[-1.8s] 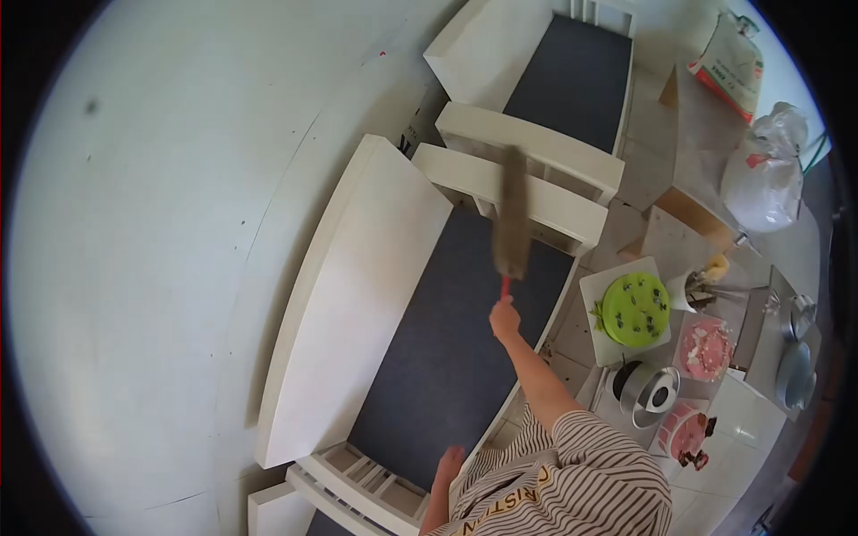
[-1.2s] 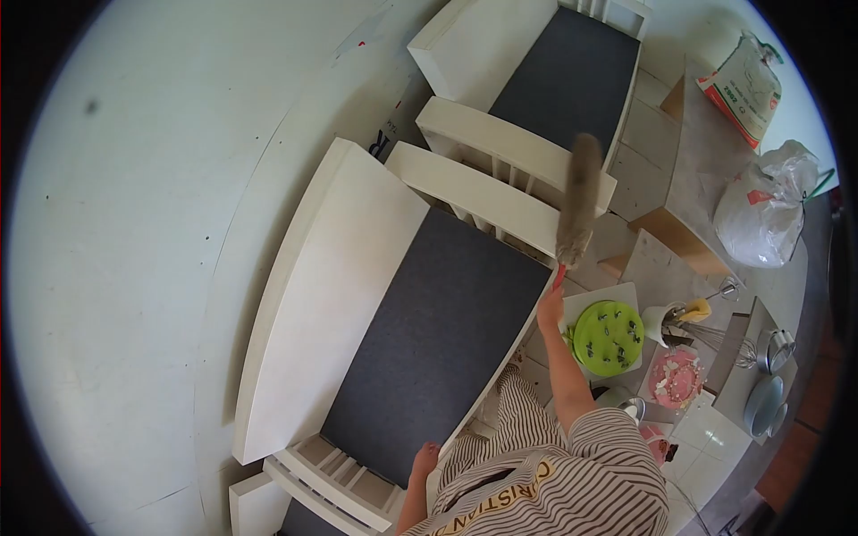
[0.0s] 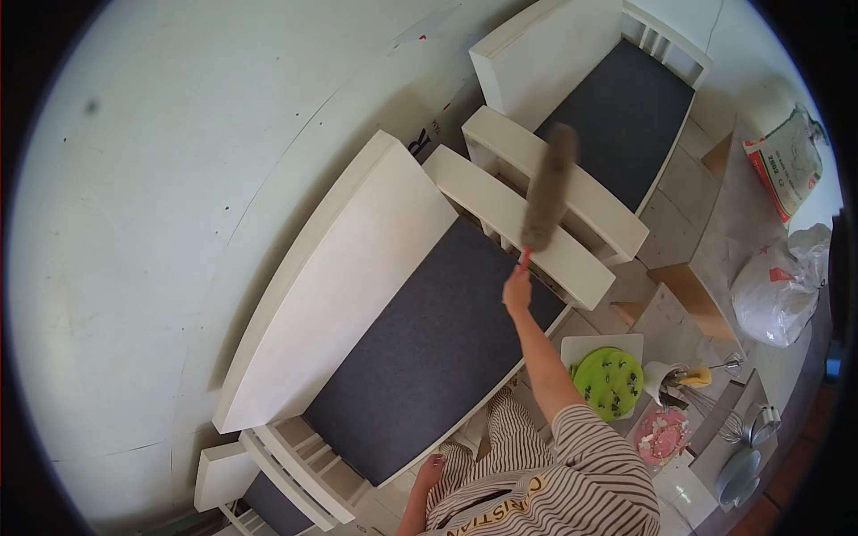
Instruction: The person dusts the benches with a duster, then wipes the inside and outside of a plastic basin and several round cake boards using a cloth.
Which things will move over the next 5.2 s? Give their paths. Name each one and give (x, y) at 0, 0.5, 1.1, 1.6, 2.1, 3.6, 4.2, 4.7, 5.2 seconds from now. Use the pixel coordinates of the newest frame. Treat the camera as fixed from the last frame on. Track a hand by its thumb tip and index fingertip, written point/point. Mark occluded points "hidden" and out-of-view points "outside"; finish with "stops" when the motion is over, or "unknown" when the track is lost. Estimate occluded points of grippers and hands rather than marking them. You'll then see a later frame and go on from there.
brown fluffy duster with red handle: (546, 198) (510, 190) (622, 286) (599, 337) (615, 317) (477, 324) (459, 463) (468, 474) (478, 487)
left hand: (443, 459)/(441, 456) (449, 452)/(447, 449) (447, 437)/(444, 431) (417, 449)/(414, 444) (438, 452)/(434, 446) (420, 476)/(417, 472) (340, 504)/(339, 499) (366, 503)/(367, 498) (360, 512)/(362, 508)
right hand: (522, 266)/(521, 275) (517, 266)/(523, 274) (576, 328)/(570, 333) (571, 356)/(556, 366) (578, 337)/(572, 343) (493, 391)/(499, 390) (464, 486)/(468, 481) (430, 505)/(428, 502) (482, 516)/(488, 513)

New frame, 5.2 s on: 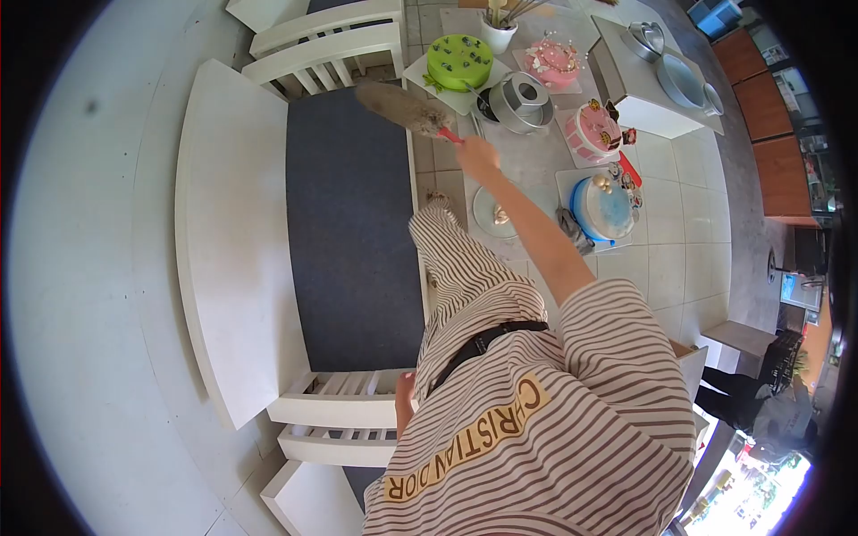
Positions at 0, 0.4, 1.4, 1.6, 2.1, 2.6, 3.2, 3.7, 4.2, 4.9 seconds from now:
brown fluffy duster with red handle: (409, 111) (421, 146) (666, 192) (734, 240) (689, 202) (692, 129) (684, 118) (736, 98) (729, 57) (698, 72)
left hand: (418, 367)/(417, 366) (378, 336)/(374, 333) (536, 284)/(519, 289) (627, 290)/(628, 280) (664, 265)/(659, 258) (670, 208)/(661, 206) (707, 211)/(701, 216) (697, 170)/(692, 172) (706, 127)/(702, 129) (733, 137)/(730, 139)
right hand: (459, 146)/(465, 148) (509, 223)/(512, 233) (675, 307)/(670, 311) (709, 312)/(703, 319) (699, 232)/(698, 237) (705, 160)/(705, 165) (706, 146)/(704, 148) (758, 154)/(756, 158) (747, 95)/(745, 100) (717, 80)/(717, 83)

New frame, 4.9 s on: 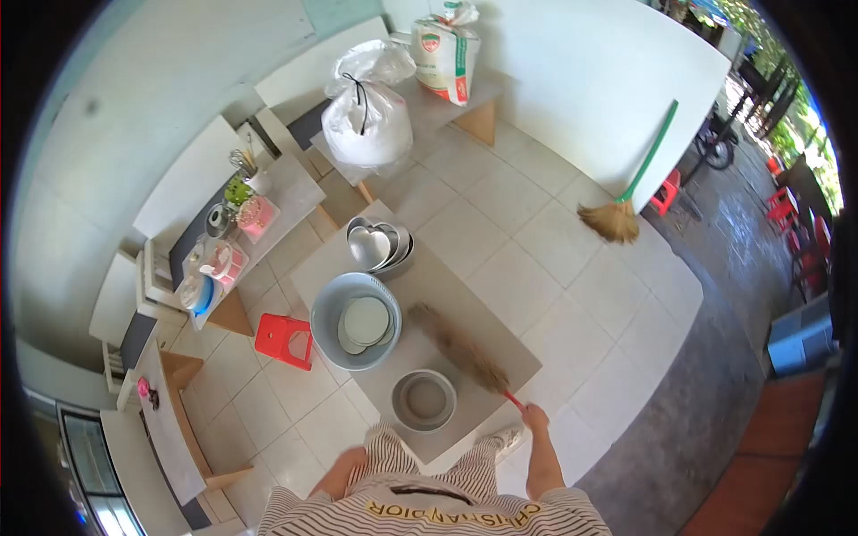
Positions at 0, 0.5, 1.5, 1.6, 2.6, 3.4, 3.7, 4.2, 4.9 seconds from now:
brown fluffy duster with red handle: (464, 354) (649, 350) (558, 436) (488, 426) (150, 432) (159, 455) (161, 443) (148, 444) hidden
left hand: (367, 453)/(366, 450) (463, 454)/(461, 450) (308, 477)/(309, 474) (282, 482)/(284, 481) (164, 441)/(168, 435) (157, 458)/(162, 465) (162, 439)/(166, 444) (145, 396)/(148, 400) (145, 374)/(144, 376)
right hand: (521, 404)/(527, 411) (609, 384)/(594, 392) (538, 410)/(525, 409) (468, 400)/(456, 398) (160, 395)/(166, 393) (243, 421)/(250, 420) (202, 382)/(206, 388) (183, 359)/(188, 363) (157, 390)/(160, 397)

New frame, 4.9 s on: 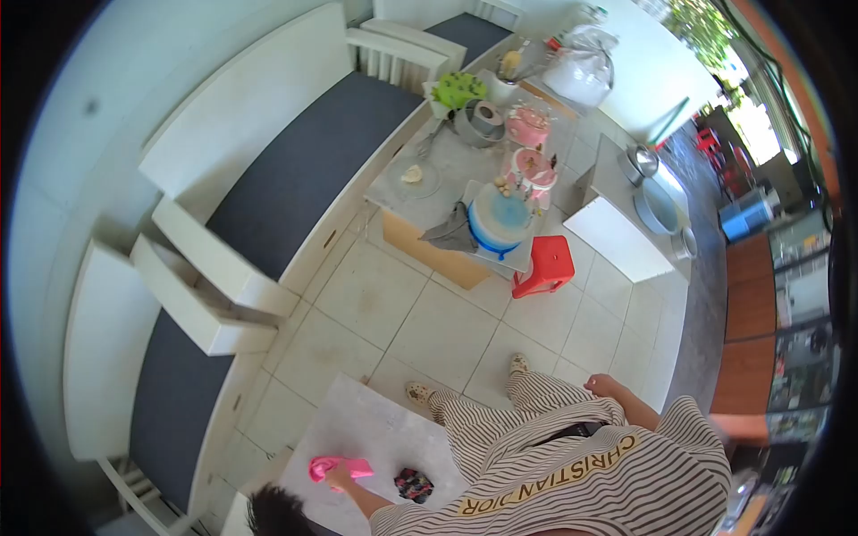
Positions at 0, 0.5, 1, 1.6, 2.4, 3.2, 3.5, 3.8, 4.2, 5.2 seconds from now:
pink cloth: (339, 468) (621, 338) (626, 424) (610, 402) (649, 293) (677, 243) (669, 247) (654, 254) stops
red plastic stool: (544, 265) (544, 265) (544, 265) (544, 265) (544, 265) (544, 265) (580, 270) (562, 299) (558, 298) (560, 281)
left hand: (342, 462)/(332, 471) (616, 347)/(615, 330) (591, 331)/(574, 327) (632, 316)/(626, 309) (610, 233)/(605, 232) (617, 205)/(608, 205) (617, 231)/(609, 222) (606, 256)/(607, 247) (609, 263)/(609, 259) (608, 271)/(606, 270)
right hand: (583, 388)/(591, 391) (632, 331)/(619, 326) (636, 416)/(634, 419) (616, 393)/(615, 397) (656, 283)/(655, 289) (684, 240)/(683, 241) (677, 245)/(674, 244) (656, 249)/(655, 246) (644, 253)/(645, 248) (651, 259)/(653, 256)

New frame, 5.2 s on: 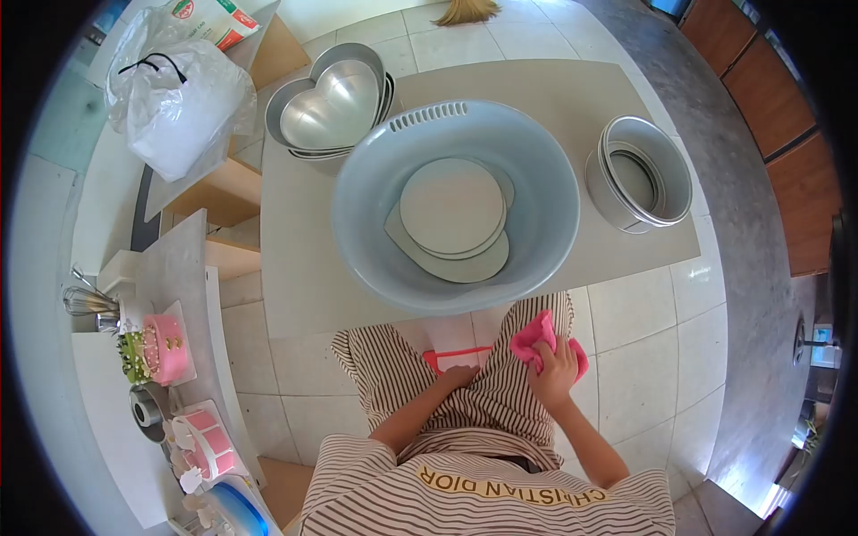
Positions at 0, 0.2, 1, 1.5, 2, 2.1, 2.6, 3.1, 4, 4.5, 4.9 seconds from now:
pink cloth: (546, 344) (544, 343) (539, 341) (540, 346) (535, 346) (534, 346) (534, 358) (520, 360) (477, 346) (522, 349) (477, 258)
light blue plastic basin: (456, 205) (456, 205) (456, 205) (456, 205) (456, 205) (456, 205) (456, 205) (460, 222) (485, 296) (495, 308) (486, 319)
stack of flat cake boards: (452, 214) (452, 214) (453, 216) (450, 214) (242, 241) (269, 263) (296, 273) (288, 304) stops
left hand: (474, 382)/(477, 369) (480, 371)/(481, 364) (442, 189)/(406, 186) (434, 189)/(426, 177) (224, 259)/(232, 246) (248, 273)/(253, 264) (278, 278)/(270, 281) (289, 280)/(289, 261) (378, 352)/(368, 309) (387, 349)/(388, 310) (381, 343)/(390, 295)
right hand: (537, 360)/(539, 348) (536, 355)/(536, 345) (524, 358)/(531, 342) (524, 359)/(530, 346) (524, 357)/(528, 346) (525, 355)/(527, 346) (530, 345)/(560, 314) (506, 341)/(519, 320) (483, 362)/(478, 340) (524, 362)/(512, 348) (496, 282)/(476, 279)

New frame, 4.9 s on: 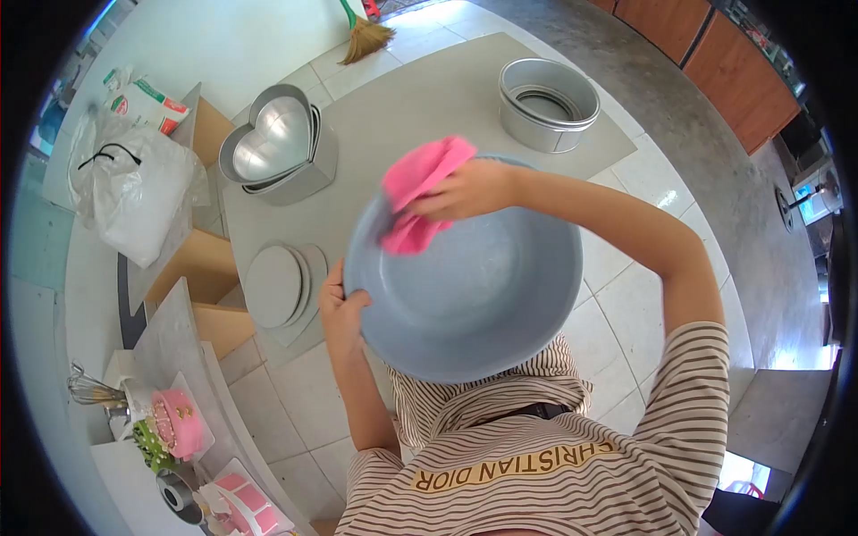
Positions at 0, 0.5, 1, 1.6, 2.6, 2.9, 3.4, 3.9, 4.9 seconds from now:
pink cloth: (422, 192) (465, 196) (416, 281) (428, 272) (400, 131) (428, 199) (311, 179) (358, 118) (493, 102)
light blue plastic basin: (463, 268) (468, 271) (471, 207) (407, 190) (422, 195) (388, 145) (416, 149) (401, 169) (336, 143)
left hand: (367, 299)/(361, 253) (377, 299)/(370, 253) (392, 284)/(377, 248) (329, 303)/(295, 249) (313, 293)/(290, 234) (305, 221)/(281, 182) (305, 215)/(293, 189) (364, 240)/(330, 199) (237, 261)/(204, 206)
right hand: (448, 207)/(429, 209) (483, 217)/(455, 221) (435, 328)/(414, 289) (451, 280)/(431, 271) (443, 150)/(436, 130) (435, 230)/(419, 188) (305, 145)/(294, 135) (328, 104)/(334, 98) (506, 169)/(483, 147)

